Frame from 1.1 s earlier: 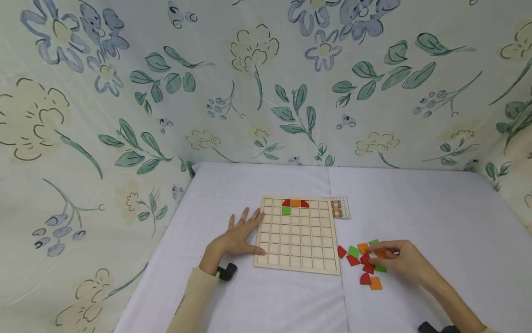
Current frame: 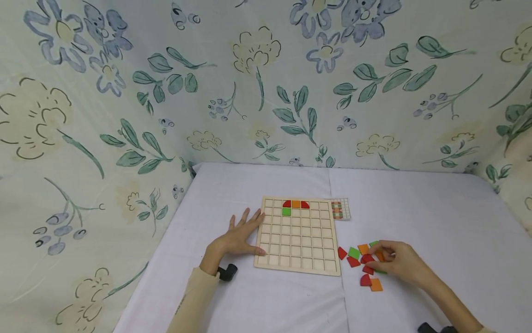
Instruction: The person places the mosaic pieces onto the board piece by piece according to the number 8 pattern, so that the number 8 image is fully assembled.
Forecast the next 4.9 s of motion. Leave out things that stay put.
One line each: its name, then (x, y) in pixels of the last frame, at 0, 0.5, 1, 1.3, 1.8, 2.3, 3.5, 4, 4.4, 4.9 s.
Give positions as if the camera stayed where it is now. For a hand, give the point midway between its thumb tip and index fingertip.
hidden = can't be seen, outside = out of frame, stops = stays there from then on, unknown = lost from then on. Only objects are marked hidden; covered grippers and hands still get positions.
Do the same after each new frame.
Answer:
red quarter-circle mosaic piece: (367, 259) (368, 261) (364, 250) (346, 237) (308, 223) (294, 220) (288, 221) stops
right hand: (372, 262) (376, 266) (370, 253) (353, 240) (316, 226) (299, 224) (295, 224) stops

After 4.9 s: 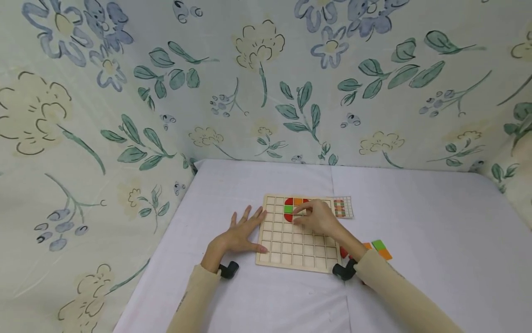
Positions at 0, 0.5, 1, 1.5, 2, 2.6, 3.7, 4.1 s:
orange square mosaic piece: (367, 249) (367, 249) (367, 249) (366, 248) (367, 243) (368, 241) (365, 236) (345, 226)
right hand: (298, 218) (338, 220) (372, 245) (373, 251) (374, 247) (377, 242) (375, 239) (354, 228)

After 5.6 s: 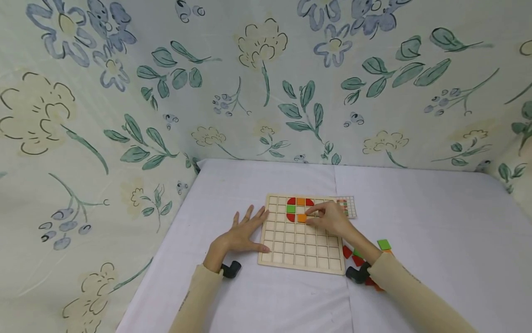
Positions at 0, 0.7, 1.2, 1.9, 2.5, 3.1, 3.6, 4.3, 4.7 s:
right hand: (310, 219) (316, 217) (359, 226) (388, 249) (377, 256) stops

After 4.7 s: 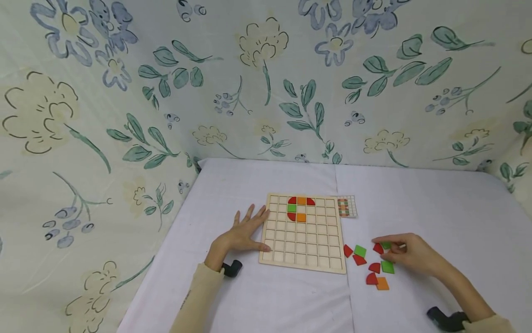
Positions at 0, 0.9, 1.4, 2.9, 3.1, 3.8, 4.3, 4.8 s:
red quarter-circle mosaic piece: (378, 248) (369, 237) (341, 223) (312, 219) stops
right hand: (381, 252) (374, 240) (347, 226) (318, 221) (315, 220) (321, 216) (360, 224) (375, 241)

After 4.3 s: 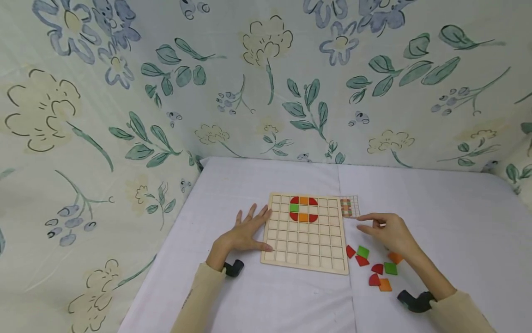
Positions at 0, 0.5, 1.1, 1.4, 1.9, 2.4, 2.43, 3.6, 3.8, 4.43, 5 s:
green square mosaic piece: (362, 252) (362, 252) (362, 252) (362, 251) (366, 248) (363, 247) (363, 246) (331, 217) (324, 213) (315, 209) (313, 209)
right hand: (363, 225) (378, 243) (371, 256) (370, 256) (374, 253) (371, 251) (371, 251) (337, 219) (330, 215) (322, 210) (321, 210)

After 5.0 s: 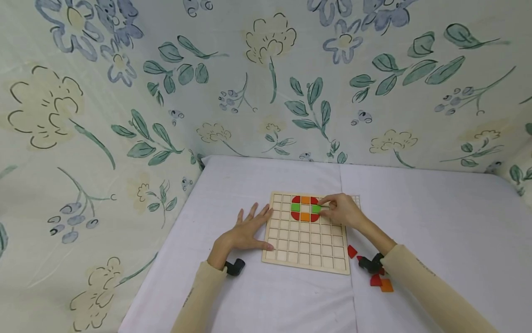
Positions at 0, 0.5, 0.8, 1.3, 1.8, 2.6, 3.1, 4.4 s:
right hand: (323, 210) (323, 209) (340, 211) (369, 235) (372, 252) (357, 254) (360, 253) (365, 250)

